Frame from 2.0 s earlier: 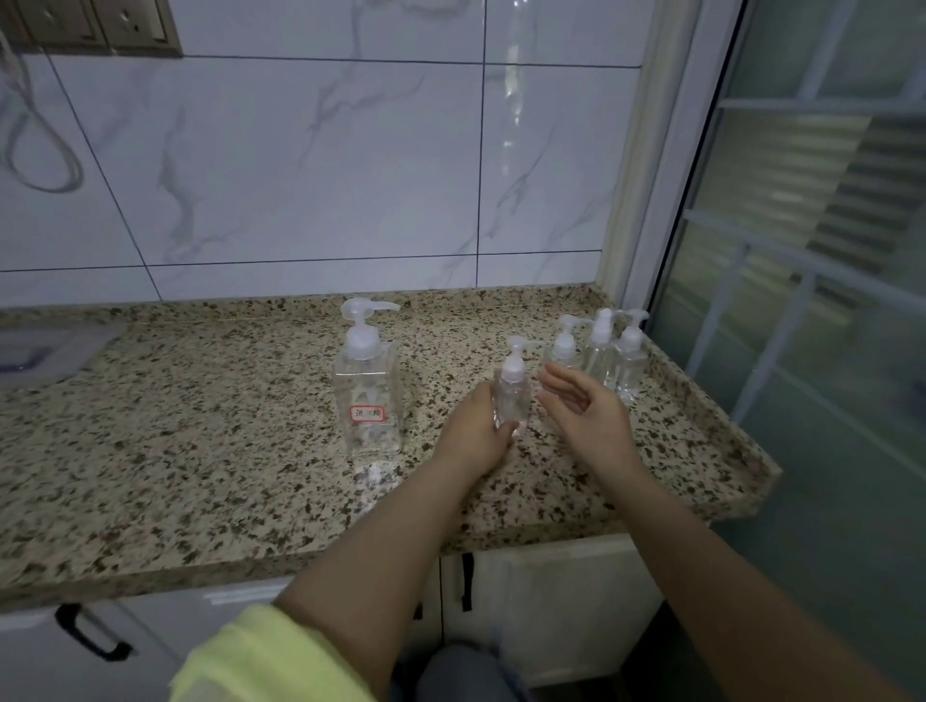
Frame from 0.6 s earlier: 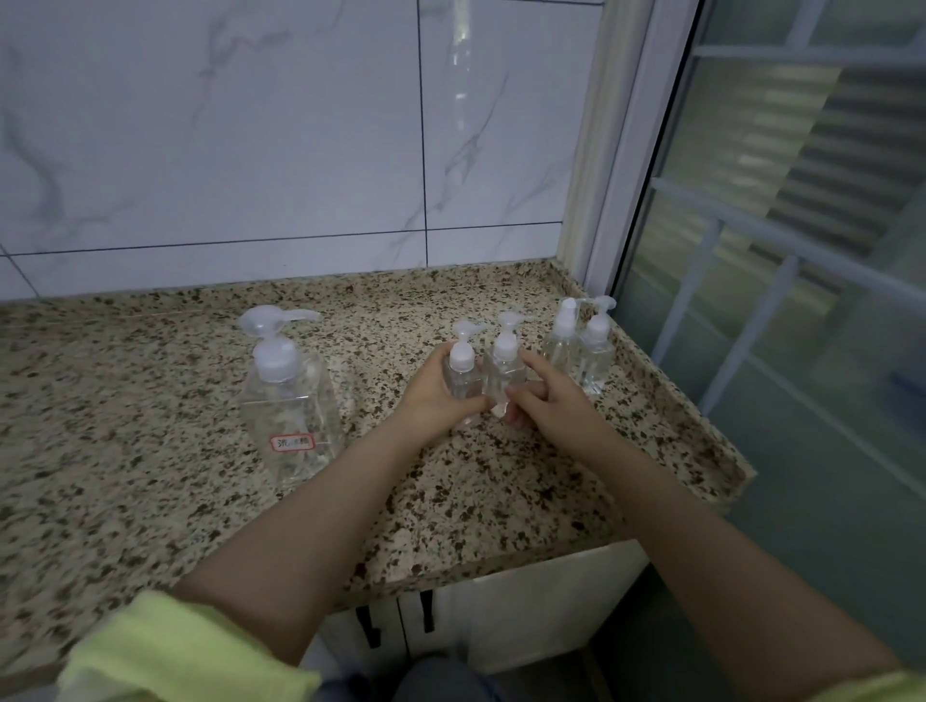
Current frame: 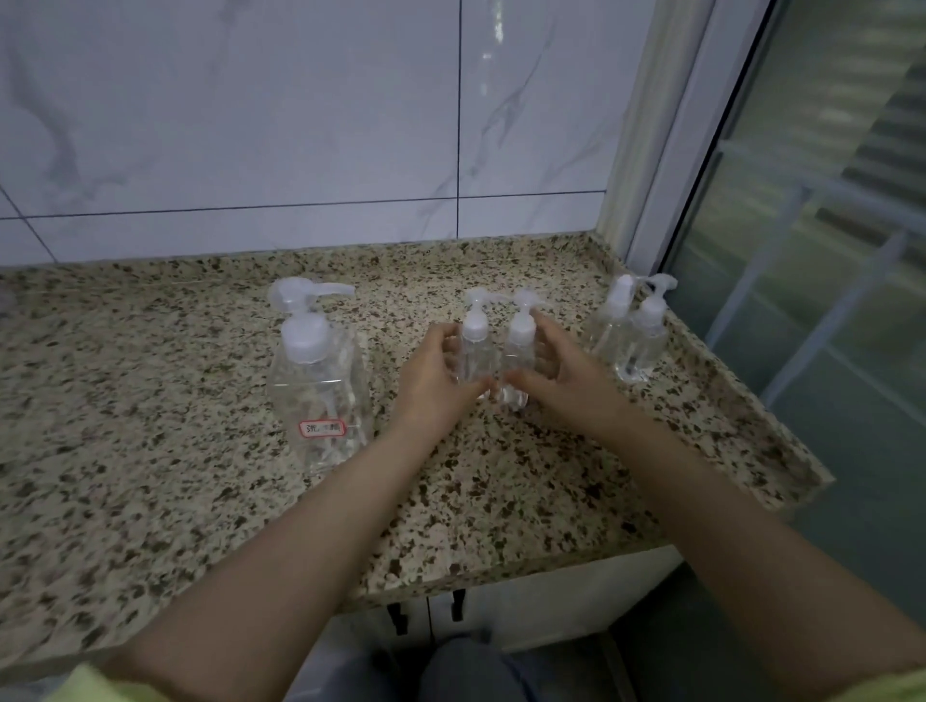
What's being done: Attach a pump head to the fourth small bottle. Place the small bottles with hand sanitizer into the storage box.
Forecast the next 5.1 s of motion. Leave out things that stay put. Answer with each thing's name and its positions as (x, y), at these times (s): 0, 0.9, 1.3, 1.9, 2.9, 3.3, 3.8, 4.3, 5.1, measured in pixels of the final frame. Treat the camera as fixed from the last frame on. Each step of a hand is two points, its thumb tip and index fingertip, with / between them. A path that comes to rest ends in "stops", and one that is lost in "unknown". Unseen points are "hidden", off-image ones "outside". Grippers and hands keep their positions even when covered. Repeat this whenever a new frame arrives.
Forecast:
small clear pump bottle: (475, 352) (465, 281) (413, 113) outside outside outside outside outside outside
small clear pump bottle: (518, 356) (508, 187) outside outside outside outside outside outside outside
left hand: (501, 376)/(465, 330) (491, 288)/(453, 263) (454, 131)/(401, 93) outside outside outside outside outside outside
right hand: (498, 373)/(519, 306) (497, 274)/(507, 233) (445, 108)/(470, 114) outside/(66, 48) outside outside outside outside outside

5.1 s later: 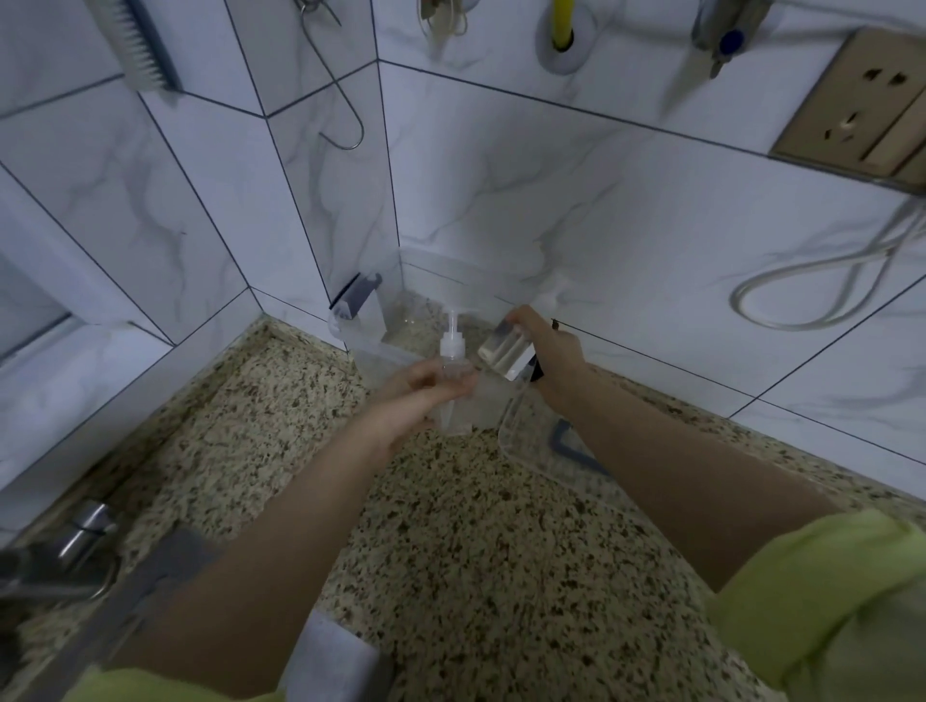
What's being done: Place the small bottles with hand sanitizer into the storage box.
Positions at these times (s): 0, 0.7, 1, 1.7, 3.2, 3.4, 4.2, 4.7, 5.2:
small clear pump bottle: (453, 376) (573, 635) outside outside (665, 646) (663, 646) (657, 642) (645, 631) (641, 627)
small clear pump bottle: (517, 336) (667, 553) outside outside outside (731, 695) (699, 684) (684, 675) (695, 681)
clear storage box with black latches: (441, 340) (517, 473) (617, 580) outside (709, 652) stops
left hand: (481, 382)/(477, 368) (597, 633)/(582, 590) outside outside (660, 652)/(657, 622) (664, 643)/(669, 607) (661, 647)/(661, 617) (650, 667)/(668, 633) (648, 666)/(660, 633)
right hand: (502, 323)/(513, 346) (624, 481)/(624, 510) (754, 629)/(764, 658) outside (723, 685)/(759, 652) (696, 683)/(737, 651) (695, 661)/(712, 645) (697, 653)/(676, 583) (685, 654)/(685, 586)

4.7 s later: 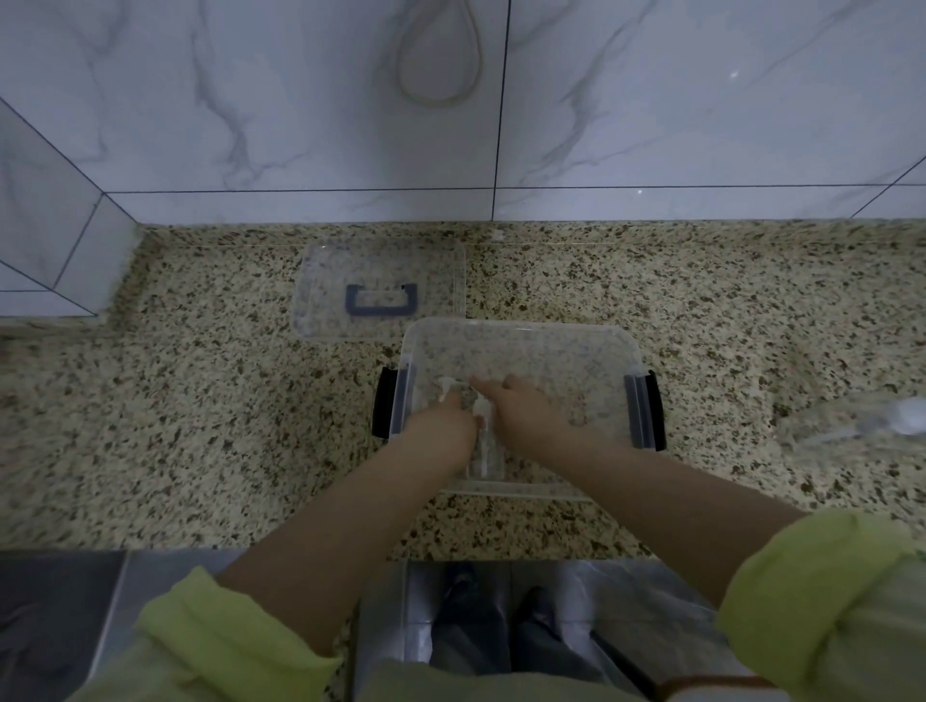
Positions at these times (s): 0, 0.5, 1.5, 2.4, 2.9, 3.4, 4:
left hand: (456, 441)/(475, 412) (454, 440)/(469, 415) (618, 333)/(629, 335) outside outside outside outside
right hand: (499, 414)/(475, 372) (486, 418)/(480, 371) (676, 365)/(683, 360) outside outside outside outside

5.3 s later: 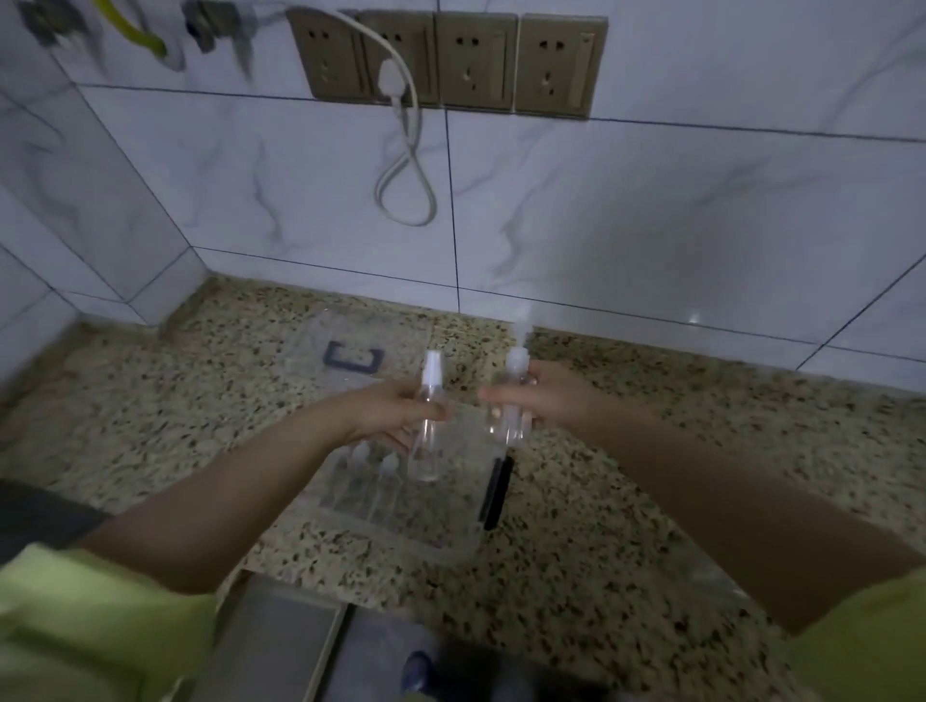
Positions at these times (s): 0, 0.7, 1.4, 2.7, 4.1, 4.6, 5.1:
small clear spray bottle: (428, 417) (430, 480) (427, 502) (441, 507) hidden hidden hidden
small clear pump bottle: (512, 397) (472, 443) (464, 484) (466, 518) hidden hidden (449, 502)
large pump bottle with red label: (722, 565) (722, 565) (722, 565) (722, 565) (722, 565) (720, 574) (580, 407)
left hand: (454, 407)/(440, 398) (438, 488)/(421, 472) (414, 479)/(426, 454) (376, 500)/(411, 492) (605, 499)/(612, 503) (641, 551)/(655, 551) (563, 443)/(562, 381)
right hand: (478, 391)/(487, 389) (420, 440)/(470, 449) (406, 464)/(450, 450) (429, 513)/(457, 511) (696, 484)/(703, 471) (765, 572)/(735, 541) (620, 402)/(613, 375)

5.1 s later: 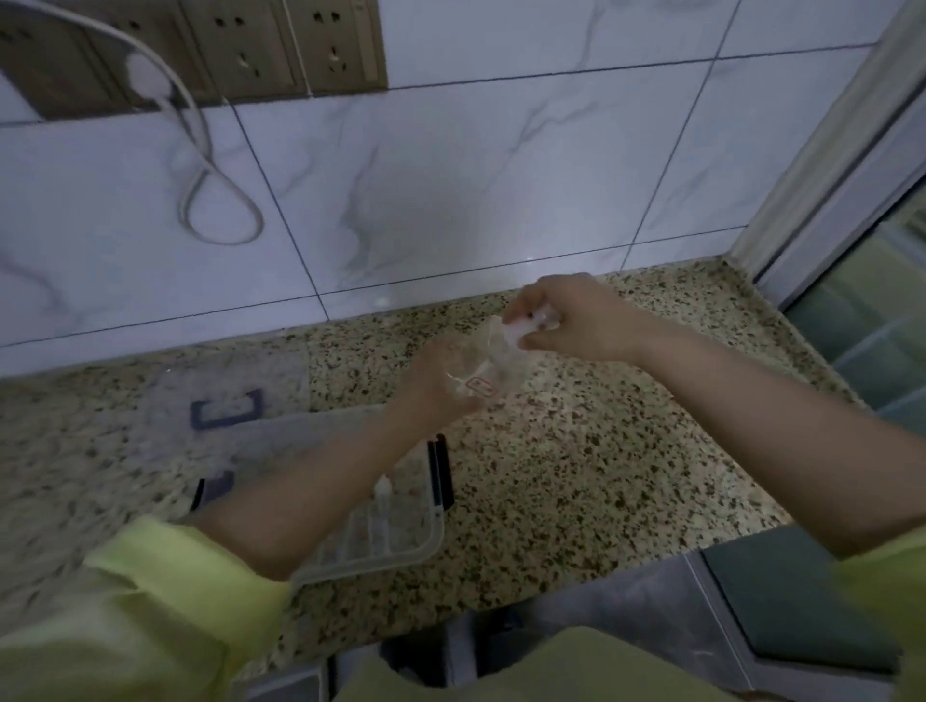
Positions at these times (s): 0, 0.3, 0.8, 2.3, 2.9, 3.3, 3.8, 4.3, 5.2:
large pump bottle with red label: (488, 362) (380, 381) (317, 491) (224, 545) (224, 545) (224, 545) (224, 545) (224, 545) hidden
clear lid with black handle: (226, 404) (226, 404) (226, 404) (226, 404) (226, 397) (236, 398) (206, 388) (212, 422) (248, 496)
left hand: (485, 400)/(463, 346) (374, 425)/(352, 372) (287, 508)/(288, 483) (186, 457)/(208, 427) (114, 425)/(118, 426) (131, 426)/(146, 431) (62, 417)/(104, 426) (56, 435)/(59, 417) (94, 495)/(93, 467)
right hand: (522, 343)/(507, 322) (414, 357)/(399, 335) (353, 481)/(325, 457) (304, 414)/(304, 403) (282, 378)/(296, 377) (291, 383)/(303, 378) (268, 337)/(272, 351) (286, 388)/(285, 357) (316, 441)/(337, 403)

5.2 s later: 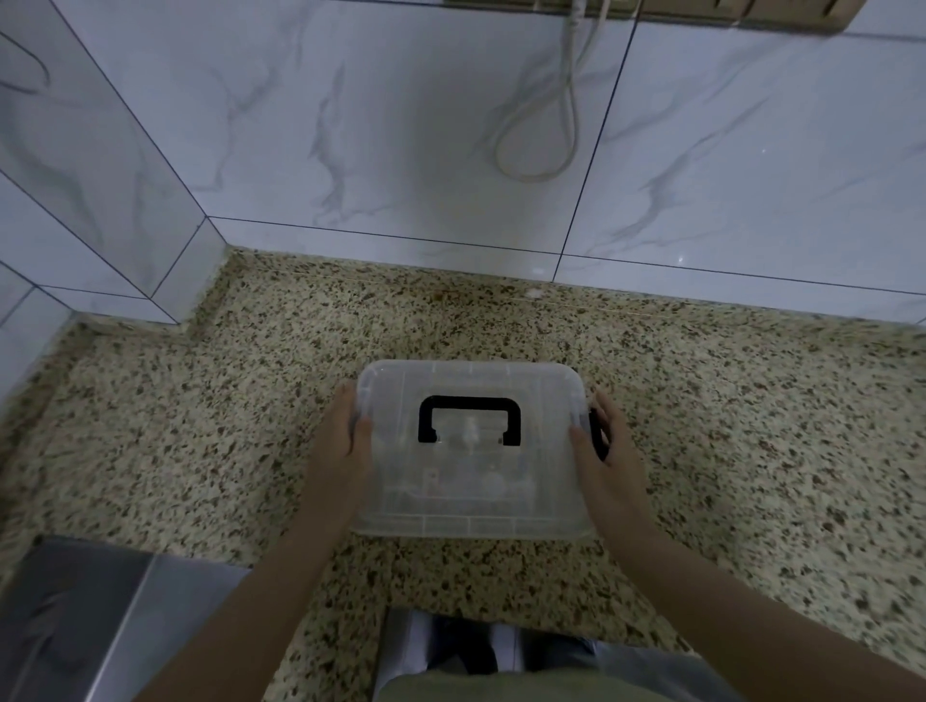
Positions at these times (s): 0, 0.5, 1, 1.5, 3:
clear storage box with black latches: (473, 466) (473, 466) (465, 426) (461, 424) (306, 309)
clear lid with black handle: (472, 446) (467, 421) (465, 408) (463, 409) (293, 288)
left hand: (369, 404)/(360, 374) (365, 376)/(361, 361) (366, 364)/(333, 362) (365, 389)/(339, 389) (290, 334)/(247, 305)
right hand: (575, 422)/(595, 387) (565, 383)/(568, 374) (565, 372)/(581, 360) (554, 404)/(576, 376) (374, 292)/(407, 274)

